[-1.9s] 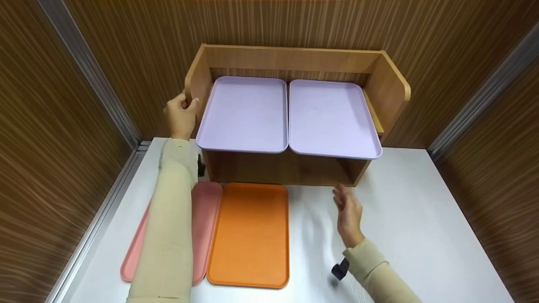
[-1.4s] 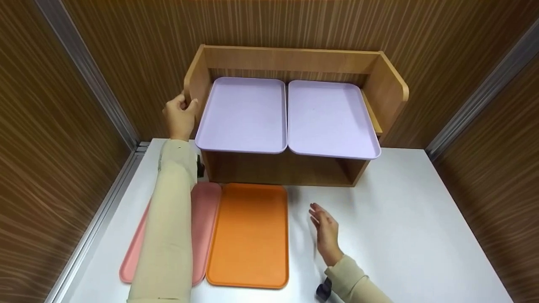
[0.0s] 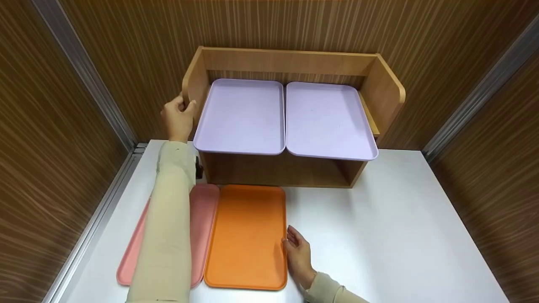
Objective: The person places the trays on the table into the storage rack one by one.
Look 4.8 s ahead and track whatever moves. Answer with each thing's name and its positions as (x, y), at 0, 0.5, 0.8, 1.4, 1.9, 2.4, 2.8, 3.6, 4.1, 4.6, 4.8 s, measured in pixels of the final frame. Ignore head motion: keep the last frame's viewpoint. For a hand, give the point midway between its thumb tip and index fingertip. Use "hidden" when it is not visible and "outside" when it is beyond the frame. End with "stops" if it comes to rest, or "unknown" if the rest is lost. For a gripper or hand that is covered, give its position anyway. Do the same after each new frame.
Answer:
orange tray: (248, 235) (248, 235) (249, 236) (253, 239) (256, 237) (257, 235) (258, 232) (261, 228) (264, 231) (268, 230) (271, 228)
right hand: (291, 230) (290, 236) (291, 236) (295, 234) (298, 229) (296, 225) (296, 223) (301, 215) (304, 215) (309, 213) (311, 211)

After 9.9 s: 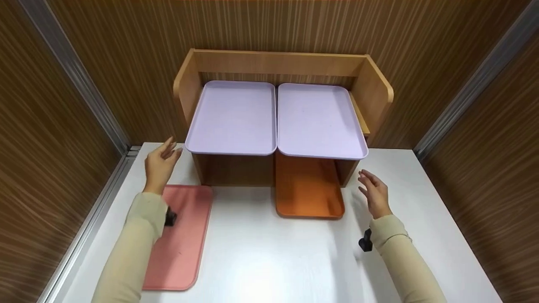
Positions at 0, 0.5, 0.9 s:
left hand: (182, 141) (166, 188) unknown
right hand: (366, 171) (381, 147) unknown

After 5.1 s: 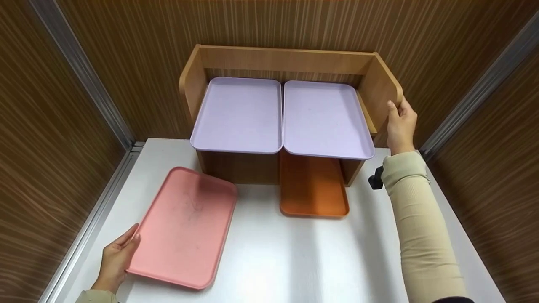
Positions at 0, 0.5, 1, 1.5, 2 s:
pink tray: (185, 226) (196, 228) (207, 230) (224, 216) hidden
left hand: (145, 225) (157, 225) (169, 224) (186, 215) unknown

